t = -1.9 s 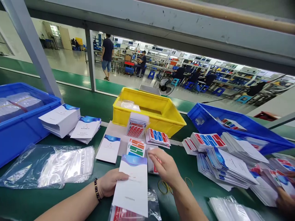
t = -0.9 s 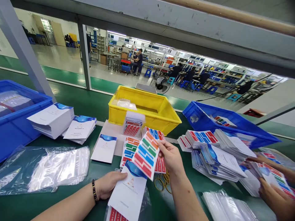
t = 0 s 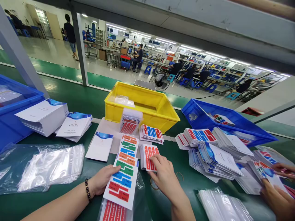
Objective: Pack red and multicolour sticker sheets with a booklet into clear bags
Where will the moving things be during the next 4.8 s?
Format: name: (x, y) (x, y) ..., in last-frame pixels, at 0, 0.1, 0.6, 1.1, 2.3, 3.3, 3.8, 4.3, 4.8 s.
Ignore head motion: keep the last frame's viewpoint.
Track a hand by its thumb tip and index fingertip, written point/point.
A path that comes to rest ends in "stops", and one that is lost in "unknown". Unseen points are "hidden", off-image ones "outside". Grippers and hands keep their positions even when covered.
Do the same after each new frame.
white and blue booklet: (124, 183) (124, 183) (123, 177) (121, 175) (140, 164) (117, 203) (116, 207) stops
multicolour sticker sheet: (122, 180) (122, 181) (122, 175) (120, 172) (140, 158) (118, 200) (117, 204) stops
red sticker sheet: (151, 157) (151, 157) (140, 160) (120, 171) (136, 163) (116, 206) (115, 210) stops
clear zip bag: (124, 200) (125, 200) (118, 200) (116, 201) (117, 203) (117, 199) (115, 203) (116, 206) (116, 206)
left hand: (124, 166)/(128, 173) (124, 166)/(128, 173) (121, 158)/(128, 165) (121, 161)/(128, 168) (124, 184)/(126, 190) (125, 174)/(122, 172) (123, 177)/(121, 180) (118, 167)/(122, 164) (82, 155)/(84, 159)
right hand: (152, 168)/(149, 161) (154, 169)/(149, 160) (148, 172)/(141, 162) (124, 185)/(117, 179) (148, 158)/(150, 152) (129, 177)/(126, 169) (127, 177)/(127, 182) (134, 170)/(131, 165) (138, 170)/(135, 168)

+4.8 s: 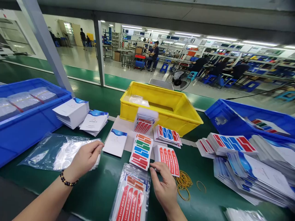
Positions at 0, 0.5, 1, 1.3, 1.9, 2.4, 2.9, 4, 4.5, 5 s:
clear zip bag: hidden (85, 156) (131, 183) (130, 188) (131, 190) (130, 192) (131, 197) (136, 199) (136, 192) (135, 197)
white and blue booklet: (115, 142) (115, 142) (115, 142) (115, 142) (115, 142) (115, 142) (115, 142) (139, 180) (137, 178) (139, 184)
multicolour sticker sheet: (142, 152) (142, 152) (142, 152) (142, 152) (142, 152) (142, 152) (142, 152) (142, 152) (140, 142) (136, 182)
left hand: (101, 147)/(102, 151) (84, 157)/(79, 161) (132, 175)/(129, 179) (140, 163)/(136, 173) (134, 173)/(128, 177) (133, 172)/(134, 174) (133, 194)/(129, 198) (134, 174)/(142, 170) (135, 165)/(140, 169) (136, 161)/(144, 169)
right hand: (152, 169)/(149, 166) (148, 171)/(146, 170) (140, 178)/(136, 162) (140, 178)/(136, 165) (143, 169)/(142, 174) (141, 176)/(140, 182) (134, 161)/(129, 161) (154, 148)/(152, 147) (153, 136)/(155, 140) (150, 161)/(146, 161)

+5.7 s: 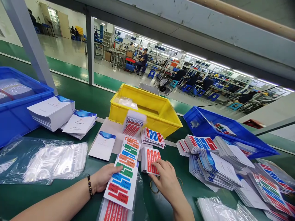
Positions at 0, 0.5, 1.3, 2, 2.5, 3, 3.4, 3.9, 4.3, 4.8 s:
clear zip bag: (124, 200) (121, 199) (120, 202) (117, 202) (118, 204) (120, 193) (120, 198) (119, 201) stops
white and blue booklet: (124, 183) (124, 179) (127, 184) (141, 169) (140, 172) (121, 193) (121, 203) (120, 205) (118, 207) hidden
multicolour sticker sheet: (122, 180) (122, 176) (126, 181) (141, 164) (139, 168) (122, 190) (121, 199) (119, 201) (118, 204) (117, 203)
red sticker sheet: (153, 161) (147, 160) (124, 185) (137, 168) (136, 172) (119, 196) (119, 205) (117, 207) (116, 209) (113, 209)
left hand: (126, 167)/(128, 171) (123, 158)/(128, 166) (127, 174)/(129, 182) (128, 185)/(128, 189) (127, 184)/(124, 188) (127, 173)/(125, 177) (127, 175)/(126, 170) (126, 175)/(122, 177) (126, 176)/(123, 174) (114, 154)/(117, 155)
right hand: (152, 172)/(151, 165) (153, 173)/(149, 162) (138, 169)/(136, 163) (149, 163)/(148, 156) (146, 165)/(148, 155) (132, 176)/(128, 169) (130, 178)/(128, 174) (129, 175)/(130, 181) (129, 176)/(128, 176) outside/(102, 185)

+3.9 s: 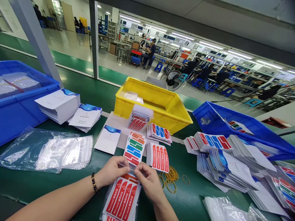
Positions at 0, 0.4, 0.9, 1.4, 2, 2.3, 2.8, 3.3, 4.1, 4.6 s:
clear zip bag: hidden hidden hidden (80, 153) (95, 166) (123, 181) (123, 186) stops
left hand: (131, 170)/(127, 171) (131, 170)/(128, 169) (119, 148)/(122, 149) (87, 145)/(82, 154) (96, 164)/(91, 173) (127, 173)/(122, 178) (135, 167)/(128, 172) (134, 170)/(128, 176) (129, 168)/(122, 174) (128, 178)/(127, 178)
right hand: (134, 170)/(135, 175) (135, 171)/(133, 170) (105, 213)/(107, 177) (128, 182)/(125, 173) (130, 181)/(126, 169) (134, 173)/(131, 160) (129, 173)/(127, 168) (130, 173)/(128, 177) (135, 171)/(137, 165) (138, 179)/(140, 187)

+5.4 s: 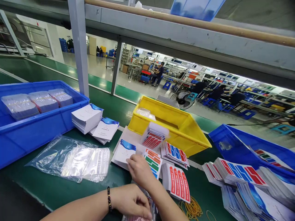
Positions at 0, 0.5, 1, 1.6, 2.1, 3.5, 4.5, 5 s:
clear zip bag: (141, 209) outside (153, 219) (149, 219) (149, 214) (151, 212) (141, 217) (139, 218)
white and blue booklet: (124, 154) (149, 193) (148, 201) (145, 201) (147, 197) (147, 195) (145, 193) (144, 193)
multicolour sticker sheet: (153, 162) (153, 162) (151, 162) (165, 173) (144, 195) (144, 192) (144, 189) (144, 189)
red sticker sheet: (179, 183) (179, 183) (179, 183) (179, 183) (176, 180) (176, 181) (148, 187) (146, 189)
left hand: (155, 218)/outside (149, 194)/(154, 187) (151, 200)/(155, 193) (145, 174)/(152, 187) (151, 181)/(150, 184) (150, 180)/(148, 182) (144, 168)/(152, 180) (149, 175)/(153, 183)
right hand: (130, 163)/(128, 163) (165, 169)/(160, 165) (159, 163)/(159, 160) (181, 161)/(179, 164) (181, 177)/(176, 178) (183, 189)/(178, 182) (155, 204)/(148, 194) (153, 206)/(146, 195)

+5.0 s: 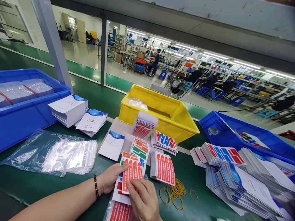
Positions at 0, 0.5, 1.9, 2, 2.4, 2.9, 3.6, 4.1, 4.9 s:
clear zip bag: (120, 205) (120, 205) (125, 203) (127, 197) (129, 201) (127, 202) (126, 198) stops
white and blue booklet: (127, 181) (127, 181) (134, 184) (151, 172) (149, 175) (148, 179) (125, 204) stops
multicolour sticker sheet: (127, 177) (127, 176) (135, 180) (151, 169) (148, 171) (148, 174) (127, 202) stops
red sticker sheet: (132, 176) (129, 175) (135, 185) (149, 173) (147, 175) (147, 179) (128, 207) stops
left hand: (132, 165)/(137, 171) (133, 171)/(137, 170) (135, 186)/(136, 185) (132, 185)/(131, 184) (136, 187)/(132, 195) (134, 187)/(131, 192) (134, 175)/(132, 171) (132, 177)/(128, 180) (134, 182)/(130, 185)
right hand: (134, 193)/(127, 184) (128, 190)/(123, 184) (147, 176)/(145, 173) (162, 169)/(160, 164) (159, 169)/(156, 163) (159, 171)/(158, 163) (139, 183)/(137, 185) (137, 179)/(138, 185) (135, 181)/(135, 188)

